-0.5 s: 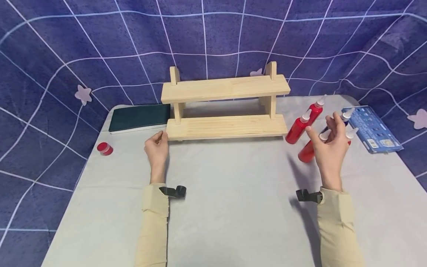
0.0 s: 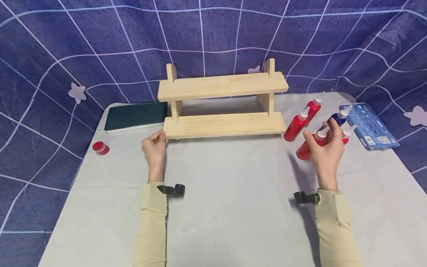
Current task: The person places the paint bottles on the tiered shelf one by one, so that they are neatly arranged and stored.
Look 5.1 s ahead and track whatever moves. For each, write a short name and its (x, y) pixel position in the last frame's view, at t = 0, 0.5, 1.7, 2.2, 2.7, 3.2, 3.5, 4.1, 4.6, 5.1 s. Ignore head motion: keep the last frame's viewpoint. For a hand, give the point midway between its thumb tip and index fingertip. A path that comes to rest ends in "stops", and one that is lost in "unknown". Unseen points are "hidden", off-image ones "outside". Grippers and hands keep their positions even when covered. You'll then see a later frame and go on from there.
red paint bottle: (310, 147) (312, 144) (314, 132) (295, 116) (276, 111) (273, 110) (273, 109) (277, 110) stops
right hand: (314, 125) (308, 133) (306, 124) (287, 109) (269, 107) (266, 105) (265, 104) (279, 102) (327, 100) (360, 108)

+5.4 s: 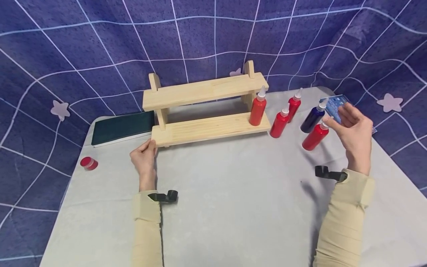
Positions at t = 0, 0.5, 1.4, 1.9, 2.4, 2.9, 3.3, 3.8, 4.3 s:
red paint bottle: (316, 136) (318, 136) (315, 132) (310, 119) (275, 114) (248, 115) (239, 113) stops
right hand: (329, 111) (309, 132) (306, 133) (303, 117) (270, 112) (242, 114) (232, 111) (229, 110) (228, 110)

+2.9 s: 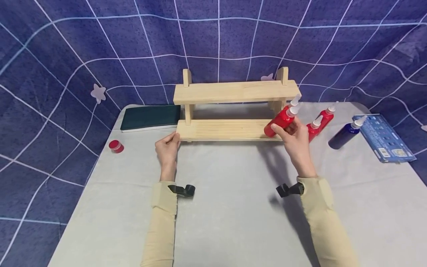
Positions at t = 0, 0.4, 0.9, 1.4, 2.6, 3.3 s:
red paint bottle: (280, 122) (268, 118) (264, 117) stops
right hand: (271, 120) (260, 115) (257, 114) (256, 114) (358, 106) (344, 128)

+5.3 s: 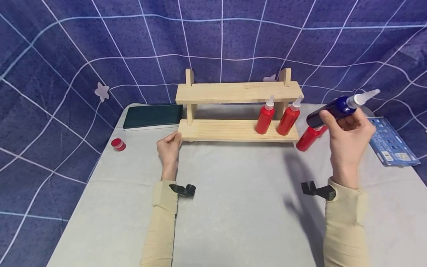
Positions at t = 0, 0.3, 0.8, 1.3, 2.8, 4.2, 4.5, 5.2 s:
dark blue paint bottle: hidden (307, 115) (271, 120) (251, 118) (244, 119) stops

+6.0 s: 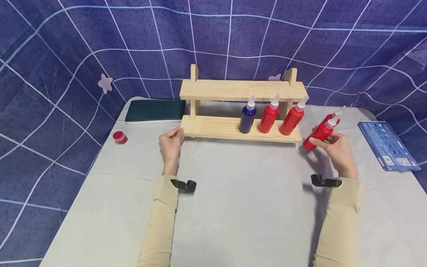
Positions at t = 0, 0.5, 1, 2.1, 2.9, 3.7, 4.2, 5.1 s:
red paint bottle: (319, 135) (317, 122) (289, 117) (228, 116) stops
right hand: (306, 135) (305, 121) (276, 117) (219, 115) (218, 116) (221, 106) (243, 98) (362, 94)

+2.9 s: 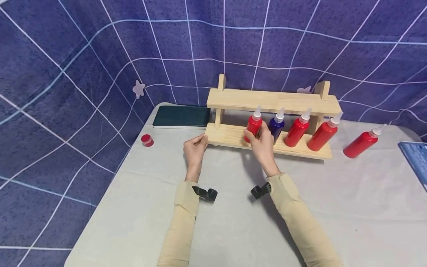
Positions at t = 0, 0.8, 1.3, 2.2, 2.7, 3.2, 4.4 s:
red paint bottle: (361, 144) (361, 144) (361, 144) (361, 144) (363, 144) (363, 144) (395, 121)
right hand: (244, 126) (248, 117) (274, 111) (409, 113) (373, 133) (353, 137) (386, 113)

